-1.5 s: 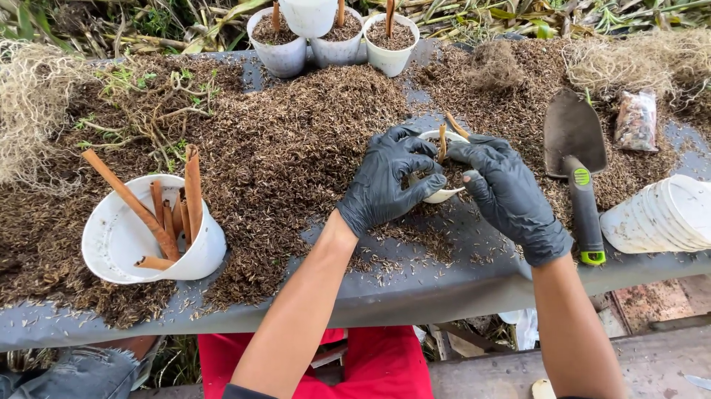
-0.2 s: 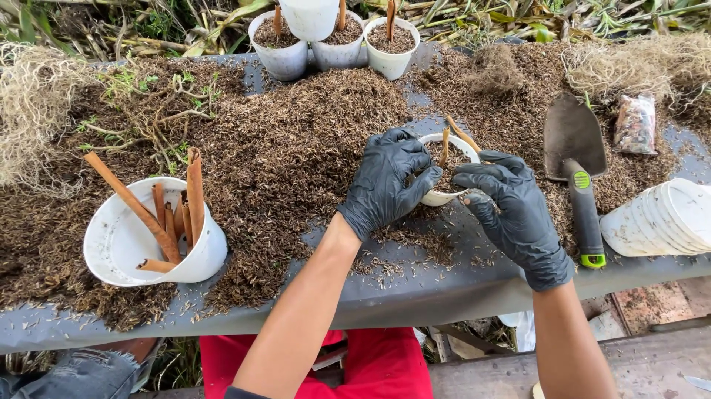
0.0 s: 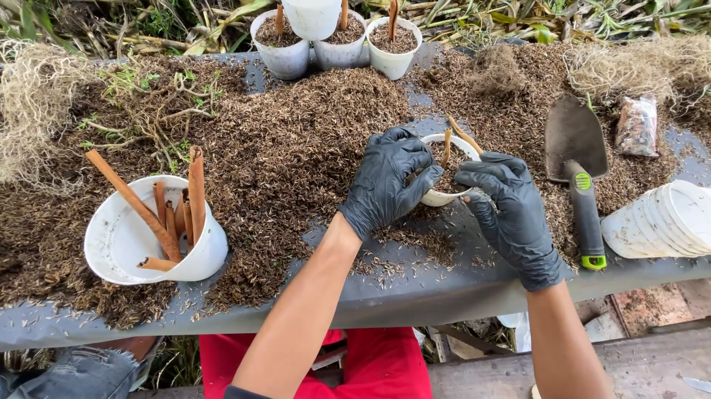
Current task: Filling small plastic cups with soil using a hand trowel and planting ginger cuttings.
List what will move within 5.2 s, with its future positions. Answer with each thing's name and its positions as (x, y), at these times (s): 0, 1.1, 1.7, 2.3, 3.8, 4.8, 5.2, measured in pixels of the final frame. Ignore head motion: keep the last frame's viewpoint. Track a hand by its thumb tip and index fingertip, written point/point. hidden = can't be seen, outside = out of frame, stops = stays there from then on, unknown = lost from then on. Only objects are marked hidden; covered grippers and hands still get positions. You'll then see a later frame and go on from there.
left hand: (439, 166)/(430, 174) (441, 179)/(444, 156) (439, 180)/(439, 158) (432, 172)/(426, 169) (440, 179)/(431, 182) (443, 194)/(433, 192) (439, 205)/(432, 185)
right hand: (463, 194)/(454, 179) (460, 185)/(453, 169) (459, 183)/(452, 166) (460, 190)/(451, 165) (463, 194)/(456, 181) stops

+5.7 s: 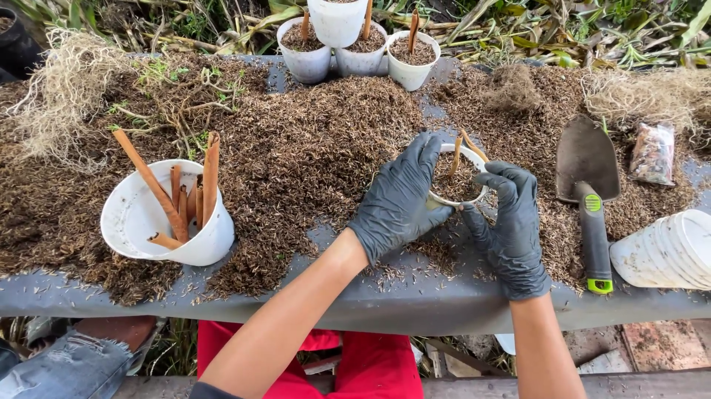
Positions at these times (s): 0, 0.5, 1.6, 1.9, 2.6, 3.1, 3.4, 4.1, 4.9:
white cup with soil and a thin cutting: (455, 177) (451, 175) (450, 174) (450, 175) (448, 175) (447, 175) (446, 175) (448, 174) (467, 163)
left hand: (454, 208)/(439, 133) (448, 207)/(448, 140) (452, 203)/(445, 142) (450, 190)/(450, 140) (437, 198)/(436, 139) (443, 197)/(428, 145) (454, 196)/(431, 137) (443, 188)/(435, 132) (434, 176)/(430, 133)
right hand: (465, 202)/(479, 183) (470, 196)/(470, 190) (459, 201)/(478, 168) (456, 204)/(477, 157) (459, 204)/(471, 187) (460, 202)/(471, 186) (460, 201)/(471, 185) (435, 208)/(481, 136) (453, 192)/(486, 137)

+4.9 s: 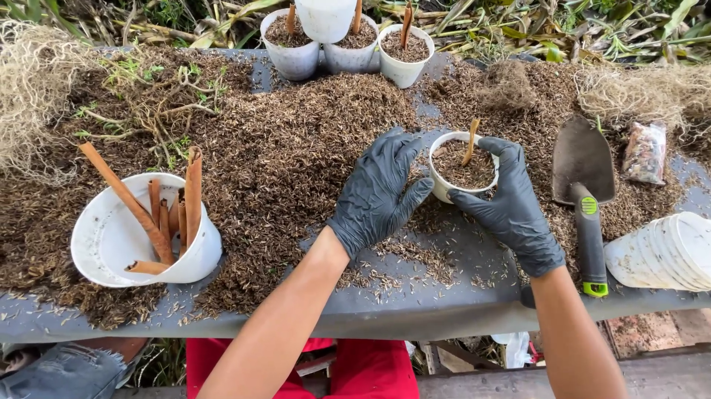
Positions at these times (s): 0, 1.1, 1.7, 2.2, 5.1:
white cup with soil and a thin cutting: (463, 167) (464, 40) (452, 55) (451, 59) (457, 56)
left hand: (431, 184)/(427, 138) (439, 195)/(418, 170) (441, 198)/(421, 173) (443, 199)/(426, 170) (432, 193)/(429, 153)
right hand: (450, 197)/(483, 140) (446, 54)/(488, 15) (441, 68)/(468, 34) (434, 74)/(476, 41) unknown

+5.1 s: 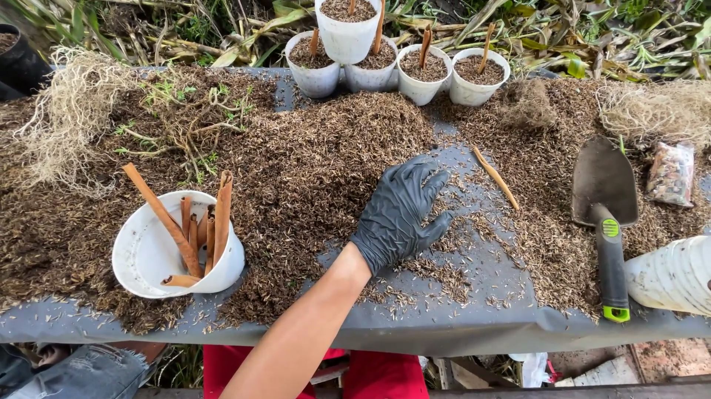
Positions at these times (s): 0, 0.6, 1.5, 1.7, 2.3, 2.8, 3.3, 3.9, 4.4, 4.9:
white plastic cup with drainage holes: hidden (607, 244) (496, 238) (492, 242) (488, 238) (488, 241) (480, 214) (426, 241) (421, 251) (421, 251)
hand trowel with gray and green handle: (609, 222) (609, 222) (609, 222) (609, 222) (609, 222) (611, 228) (631, 230) (531, 259) (518, 258) (518, 258)
thin tan wooden stick: (497, 177) (497, 177) (497, 177) (497, 177) (497, 177) (497, 177) (497, 177) (497, 177) (497, 177) (510, 161)
left hand: (452, 214)/(449, 174) (452, 214)/(447, 170) (464, 230)/(470, 182) (466, 234)/(473, 185) (470, 252)/(483, 195) (474, 282)/(456, 233) (477, 250)/(445, 212) (431, 273)/(403, 233) (431, 288)/(396, 224) (429, 285)/(395, 227)

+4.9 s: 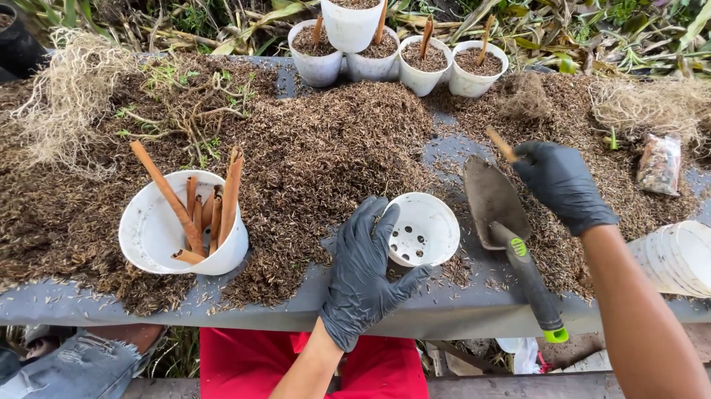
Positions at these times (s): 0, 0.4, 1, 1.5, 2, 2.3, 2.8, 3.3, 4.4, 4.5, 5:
hand trowel with gray and green handle: (514, 242) (514, 242) (514, 242) (514, 242) (511, 229) (537, 208) (534, 183) (442, 179) (451, 184) (455, 183) (443, 189)
thin tan wooden stick: (505, 147) (398, 135) (224, 216) (222, 225) stops
left hand: (427, 264)/(395, 207) (424, 261)/(393, 207) (403, 219)/(388, 200) (423, 269)/(396, 212) (419, 270)/(396, 219) (420, 271)/(390, 209) (428, 277)/(393, 209) (424, 277)/(398, 220) (426, 278)/(400, 228) (426, 278)/(400, 227) (425, 278)/(401, 222)
right hand: (515, 159)/(510, 155) (369, 163)/(371, 138) (233, 233)/(226, 189) (515, 265)/(527, 234) (544, 270)/(534, 242) (579, 253)/(581, 211) (586, 193)/(574, 168) (478, 187)/(473, 165) (479, 207)/(475, 180) (485, 206)/(480, 178) (473, 210)/(470, 182)

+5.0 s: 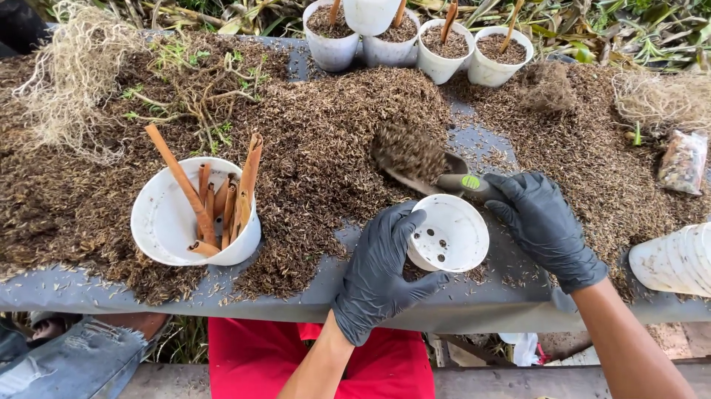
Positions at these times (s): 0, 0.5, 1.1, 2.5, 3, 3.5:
white plastic cup with drainage holes: (447, 234) (446, 234) (446, 232) (420, 231) stops
hand trowel with gray and green handle: (461, 181) (487, 179) (461, 158) (554, 214) (499, 209) (535, 198)
left hand: (445, 273)/(422, 214) (443, 273)/(420, 212) (442, 273)/(422, 207) (438, 266)/(376, 193) (445, 264)/(399, 198) (442, 266)/(398, 213)
right hand: (491, 203)/(488, 174) (518, 200)/(514, 170) (491, 171)/(491, 163) (605, 234)/(587, 194) (663, 154)/(660, 151) (609, 199)/(598, 174)

